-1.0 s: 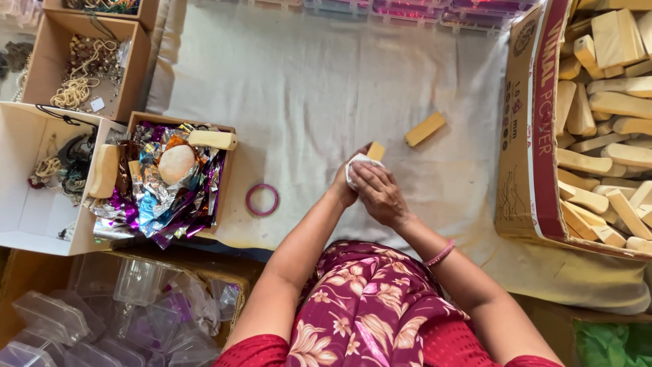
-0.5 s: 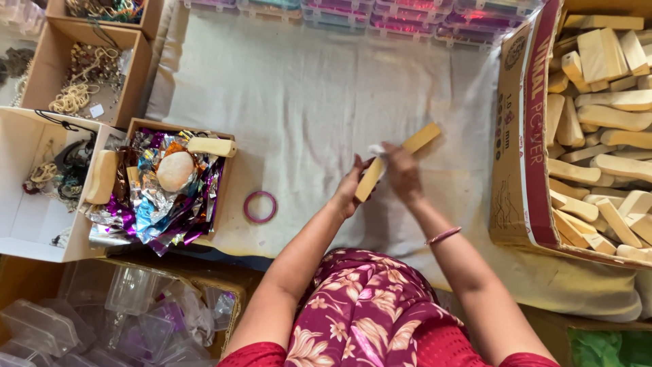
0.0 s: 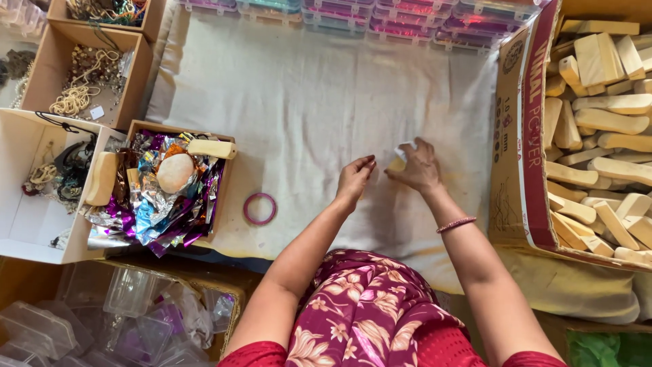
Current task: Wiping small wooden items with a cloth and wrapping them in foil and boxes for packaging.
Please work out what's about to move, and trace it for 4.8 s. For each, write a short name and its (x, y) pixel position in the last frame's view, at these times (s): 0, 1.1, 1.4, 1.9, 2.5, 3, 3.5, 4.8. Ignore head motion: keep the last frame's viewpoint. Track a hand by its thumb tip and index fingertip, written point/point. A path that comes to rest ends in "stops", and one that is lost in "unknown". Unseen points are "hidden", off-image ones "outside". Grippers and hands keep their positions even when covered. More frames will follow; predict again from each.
white wiping cloth: (405, 150) (352, 170) (387, 144) (382, 155) (361, 170) (355, 180) (358, 182) (363, 174)
small wooden block: hidden hidden hidden (360, 165) hidden hidden hidden (353, 187)
small wooden block: (398, 163) (371, 155) (371, 177) (370, 189) (369, 155) (372, 164) (371, 166) (338, 170)
left hand: (372, 163)/(371, 156) (330, 153)/(366, 149) (363, 165)/(371, 160) (368, 172)/(377, 168) (353, 165)/(368, 165) (356, 166)/(368, 160) (356, 165)/(371, 165) (339, 161)/(343, 157)
right hand: (387, 171)/(401, 145) (347, 196)/(356, 159) (385, 157)/(386, 141) (369, 185)/(384, 151) (365, 189)/(359, 176) (362, 196)/(358, 179) (362, 200)/(361, 183) (360, 174)/(371, 152)

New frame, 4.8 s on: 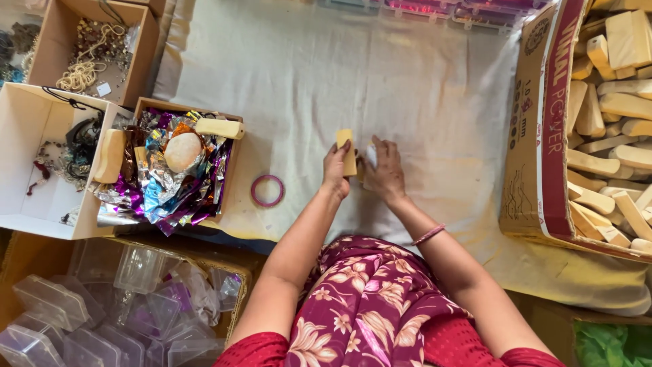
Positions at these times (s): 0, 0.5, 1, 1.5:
white wiping cloth: (372, 156) (361, 161) stops
small wooden block: (361, 169) (371, 139) (369, 138) hidden
small wooden block: (346, 152) (355, 143) (354, 144) (357, 138)
left hand: (347, 143)/(351, 139) (355, 147)/(364, 141) stops
right hand: (369, 156)/(380, 133) (360, 167)/(370, 143) (357, 175)/(367, 141) (367, 178)/(363, 160)

